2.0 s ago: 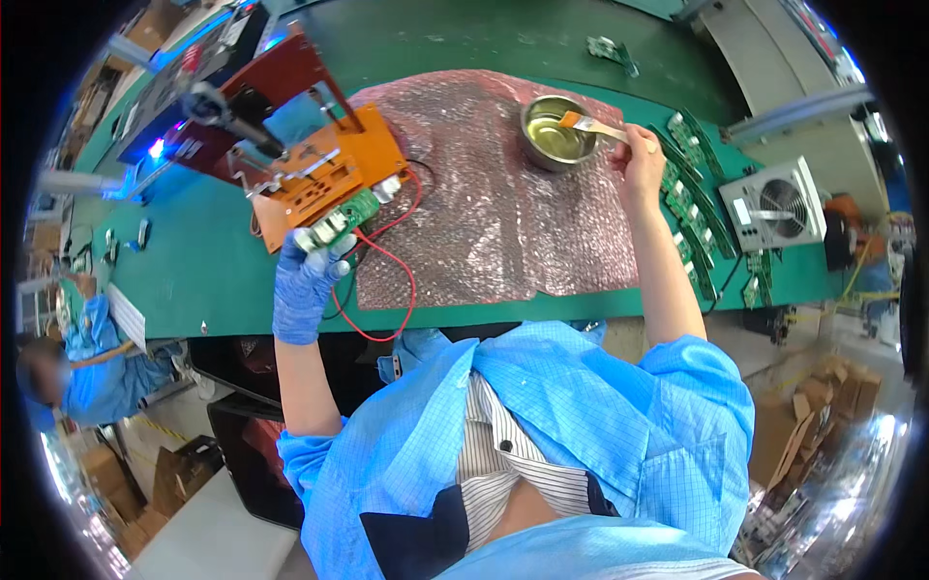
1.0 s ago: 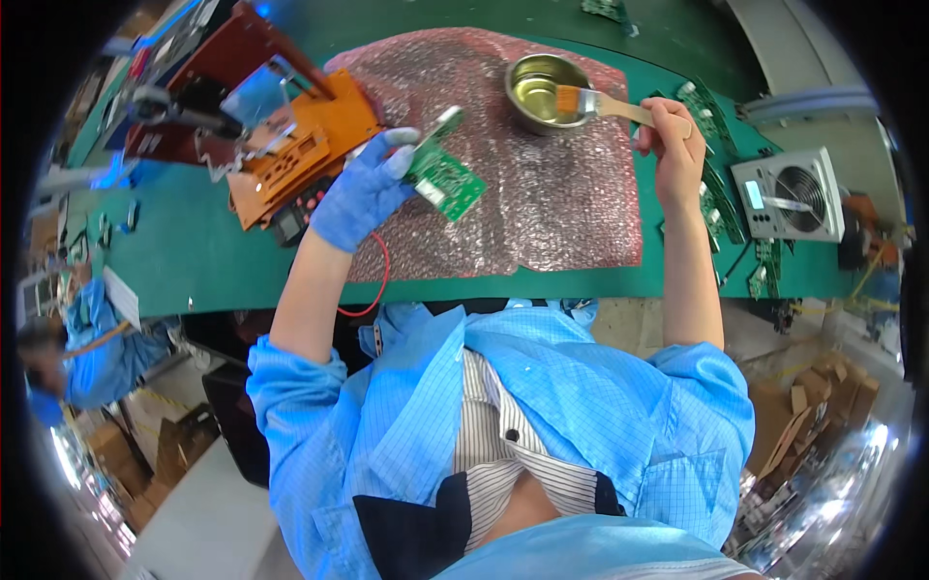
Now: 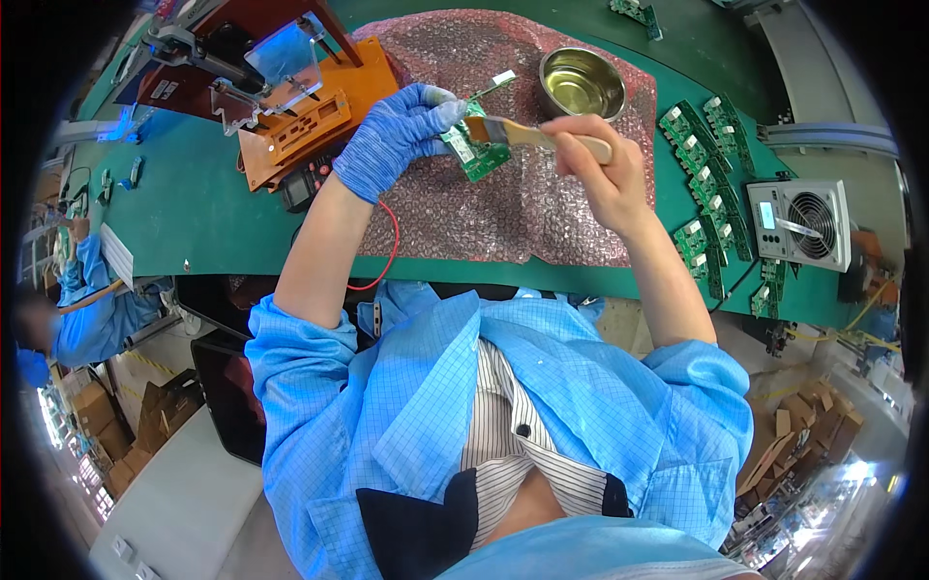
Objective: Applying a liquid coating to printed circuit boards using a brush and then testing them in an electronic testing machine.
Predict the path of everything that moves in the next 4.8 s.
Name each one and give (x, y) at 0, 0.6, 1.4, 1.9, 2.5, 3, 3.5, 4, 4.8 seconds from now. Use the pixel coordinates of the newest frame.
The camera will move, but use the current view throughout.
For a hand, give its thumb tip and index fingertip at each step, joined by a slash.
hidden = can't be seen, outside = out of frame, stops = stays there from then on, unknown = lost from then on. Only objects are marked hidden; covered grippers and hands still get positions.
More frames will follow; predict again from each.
wooden-handled brush: (534, 136) (544, 136) (537, 141) (673, 23) outside (522, 64) (443, 110) (508, 119) hidden
green circuit board: (478, 142) (473, 129) (461, 75) outside outside outside stops
green circuit board: (634, 13) (634, 13) (634, 13) (634, 13) outside (451, 95) (291, 146) (299, 124) (303, 124)
test fixture clamp lever with red handle: (165, 20) (165, 20) (165, 20) (165, 20) (165, 20) (165, 20) (165, 20) (165, 20) (196, 5)
left hand: (457, 108)/(452, 104) (452, 107)/(451, 96) (423, 72)/(415, 72) outside outside (404, 97)/(408, 67) (286, 162)/(283, 156) (293, 140)/(288, 142) (299, 176)/(288, 154)
right hand: (564, 143)/(547, 135) (575, 135)/(560, 130) (570, 132)/(556, 136) (656, 29)/(667, 27) (618, 9)/(622, 3) (503, 113)/(508, 87) (425, 160)/(432, 136) (492, 154)/(498, 140) unknown

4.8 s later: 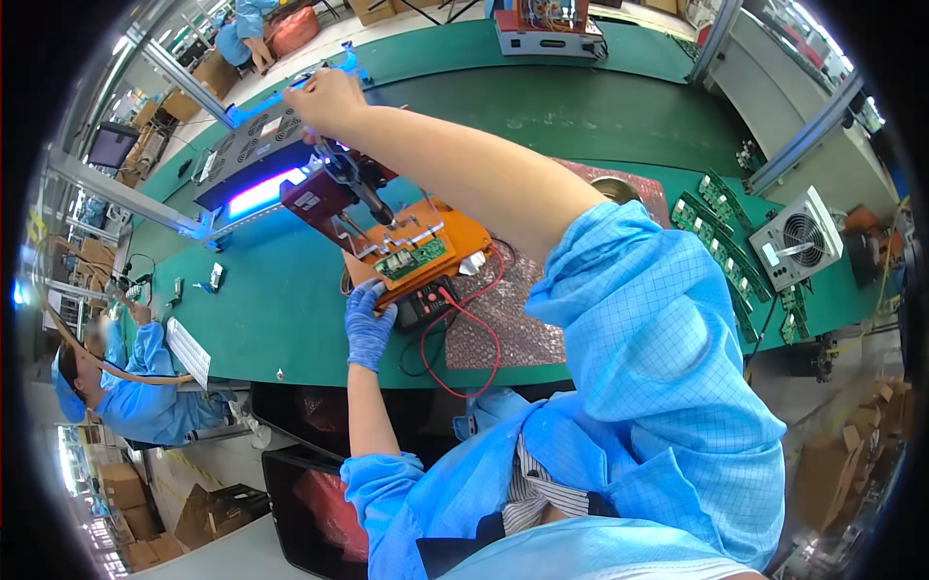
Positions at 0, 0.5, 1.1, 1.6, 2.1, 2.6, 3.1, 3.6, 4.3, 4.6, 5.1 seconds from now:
wooden-handled brush: (308, 84) (293, 214) (387, 178) (364, 123) (439, 65) (643, 203) (634, 217) (672, 216) (641, 211) (602, 232) (593, 247)
green circuit board: (409, 260) (409, 260) (409, 260) (409, 260) (409, 260) (396, 281) (510, 274) (531, 293) (535, 268) (546, 263) (543, 256)
test fixture clamp lever with red handle: (319, 133) (343, 207) (380, 213) (333, 181) (313, 136) stops
left hand: (392, 309)/(382, 288) (391, 308)/(384, 290) (371, 310)/(375, 281) (376, 313)/(378, 281) (387, 297)/(375, 278) (382, 304)/(373, 289) (485, 304)/(493, 291) (503, 280)/(502, 261) (508, 250)/(511, 238) (522, 234)/(527, 229) (525, 237)/(526, 229)
right hand: (294, 95)/(306, 104) (316, 264)/(334, 252) (383, 227)/(376, 197) (329, 138)/(333, 111) (390, 72)/(401, 67) (677, 196)/(665, 198) (654, 206)/(645, 213) (692, 204)/(683, 209) (668, 206)/(657, 207) (627, 228)/(615, 223) (609, 240)/(602, 239)

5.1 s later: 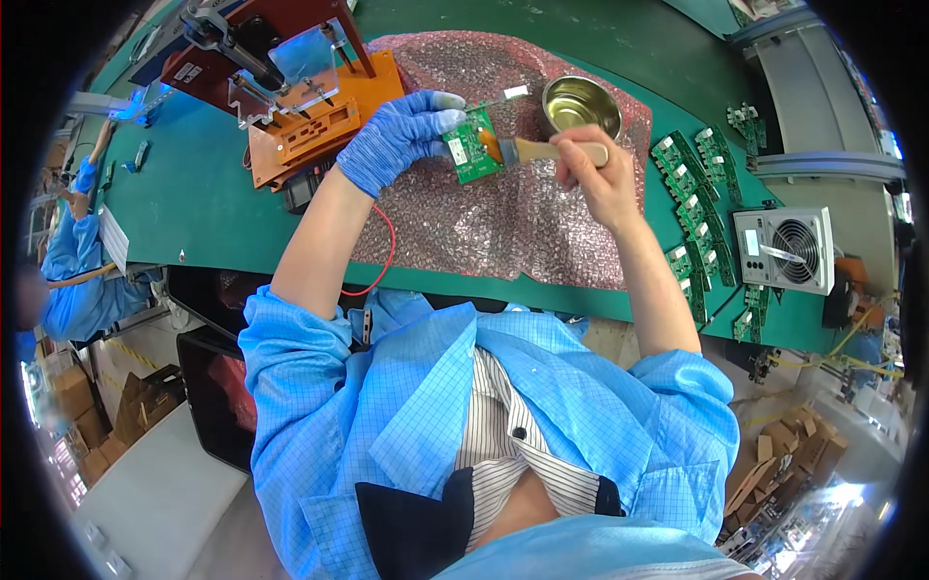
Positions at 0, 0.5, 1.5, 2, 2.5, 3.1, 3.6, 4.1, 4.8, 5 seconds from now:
wooden-handled brush: (540, 149) (520, 140) (553, 133) (538, 141) (553, 138) (686, 94) (748, 141) (736, 113) (545, 57) (474, 99)
green circuit board: (473, 145) (481, 138) (469, 103) (470, 87) (483, 75) (432, 15) (377, 6) stops
green circuit board: (743, 120) (743, 120) (743, 120) (743, 120) (743, 120) (743, 120) (743, 120) (726, 79) (521, 76) (421, 139)
left hand: (456, 118)/(463, 109) (458, 110)/(463, 101) (434, 99)/(431, 88) (435, 84)/(429, 73) (449, 71)/(443, 62) (402, 9)/(402, 15) (424, 43)/(428, 35) (444, 92)/(446, 88) (452, 109)/(451, 79) (388, 164)/(395, 138)
right hand: (563, 147)/(555, 144) (545, 144)/(539, 139) (571, 139)/(565, 144) (559, 140)/(553, 147) (577, 138)/(570, 145) (674, 102)/(679, 107) (726, 142)/(742, 137) (710, 114)/(724, 112) (551, 100)/(555, 82) (478, 146)/(483, 124)

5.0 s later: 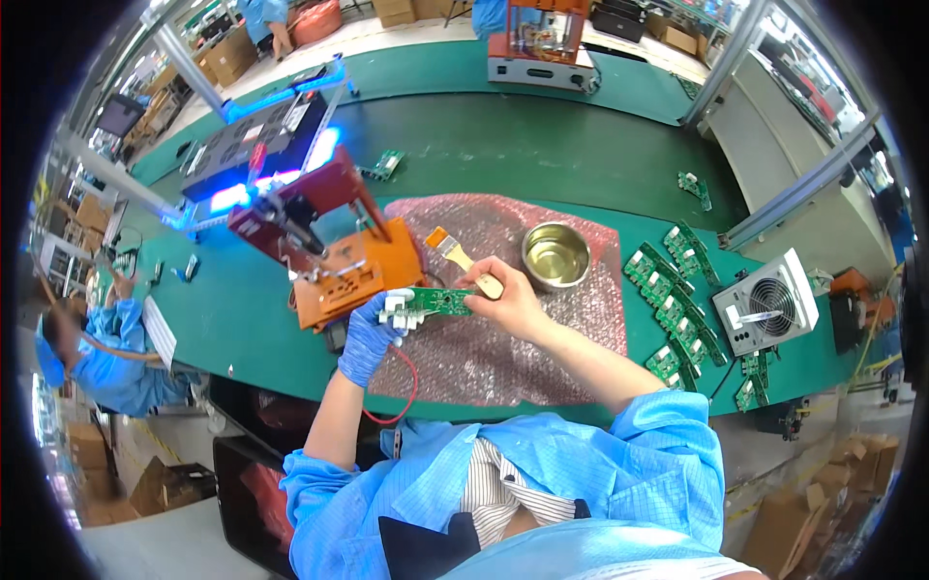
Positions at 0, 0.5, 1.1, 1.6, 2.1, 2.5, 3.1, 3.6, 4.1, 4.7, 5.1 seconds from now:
wooden-handled brush: (464, 261) (470, 279) (435, 195) (357, 210) (278, 232) (275, 204) (288, 199) hidden hidden (545, 172) (585, 262)
green circuit board: (424, 304) (342, 287) (345, 284) (346, 281) (346, 281) (346, 281) (346, 281) (346, 281) (346, 281) (330, 283) (392, 309)
test fixture clamp lever with red handle: (255, 171) hidden hidden hidden (290, 223) (311, 215) (296, 198) (285, 192) (271, 180) (257, 168) (250, 161)
left hand: (405, 317)/(409, 295) (337, 293)/(330, 289) (344, 297)/(335, 288) (333, 316)/(327, 302) (333, 311)/(327, 300) (334, 307)/(328, 294) (334, 309)/(329, 292) (331, 308)/(329, 293) (327, 311)/(324, 294) (317, 298)/(315, 285) (361, 328)/(379, 309)
right hand: (472, 300)/(474, 281) (468, 307)/(473, 295) (434, 216)/(438, 210) (240, 104)/(245, 116) (256, 240)/(263, 229) (278, 233)/(283, 209) (294, 226)/(282, 195) (242, 187)/(244, 166) (262, 109)/(285, 99) (572, 175)/(569, 174) (609, 253)/(601, 257)

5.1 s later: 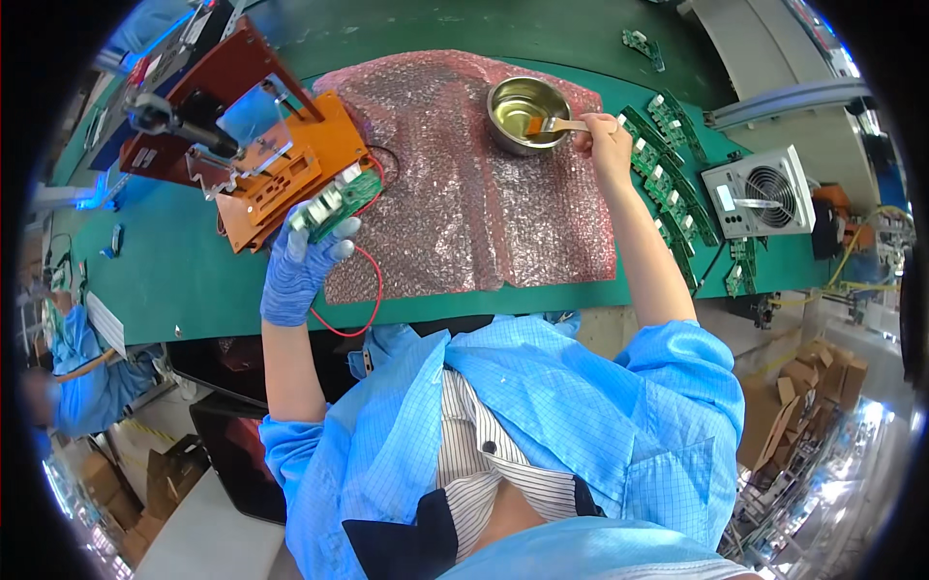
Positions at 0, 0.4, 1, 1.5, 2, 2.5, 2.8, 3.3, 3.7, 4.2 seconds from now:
wooden-handled brush: (563, 125) (591, 126) (588, 123) (482, 150) (479, 154) (492, 163) (498, 164) (487, 175) (682, 202) (706, 278)
green circuit board: (335, 202) (387, 192) (426, 174) (435, 184) (437, 176) (427, 163) (420, 146) (422, 119) (353, 51) hidden
left hand: (300, 235)/(320, 206) (358, 177)/(379, 176) (386, 148)/(392, 142) (403, 148)/(406, 141) (411, 140)/(409, 136) (405, 140)/(404, 134) (388, 130)/(385, 128) (382, 111)/(379, 108) (333, 38)/(334, 47) (379, 53)/(381, 47)
right hand: (592, 116)/(582, 120) (618, 120)/(608, 123) (622, 126)/(608, 122) (504, 149)/(492, 143) (500, 154)/(488, 150) (518, 156)/(507, 156) (519, 162)/(511, 164) (509, 166)/(501, 171) (665, 219)/(670, 215) (688, 291)/(697, 286)

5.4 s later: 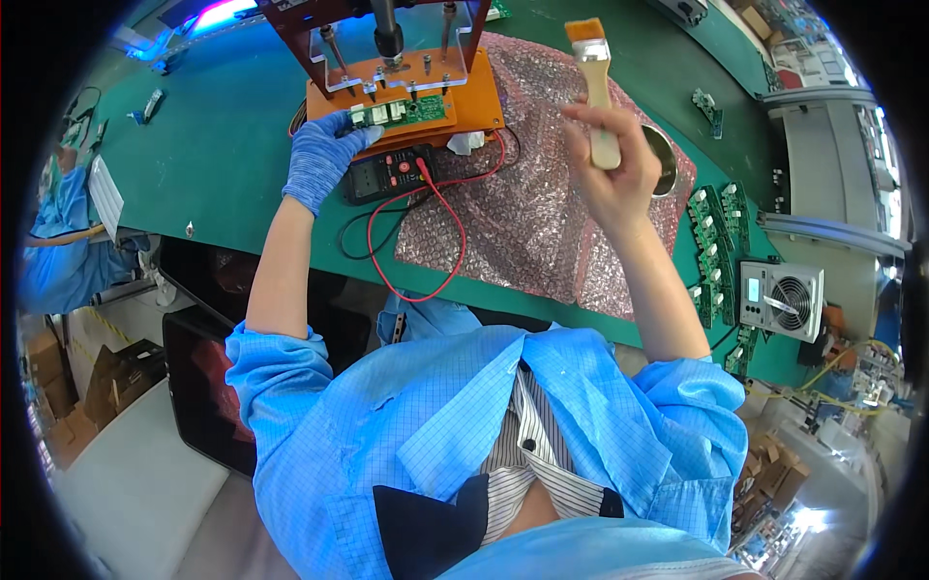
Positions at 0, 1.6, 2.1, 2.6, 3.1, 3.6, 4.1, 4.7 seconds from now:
wooden-handled brush: (597, 90) outside outside hidden (664, 30) (658, 175) (690, 194) (687, 193)
green circuit board: (398, 112) (411, 101) (411, 101) (411, 101) (396, 101) (464, 171) (507, 163) (551, 148)
test fixture clamp lever with red handle: hidden (376, 10) (417, 10) outside outside outside outside hidden
left hand: (374, 133)/(359, 123) (363, 139)/(360, 124) (339, 147)/(361, 115) (346, 156)/(363, 120) (367, 119)/(354, 97) (408, 150)/(422, 161) (461, 135)/(472, 128) (521, 113)/(538, 122)
right hand: (571, 127)/(585, 112) outside (421, 36)/outside unknown

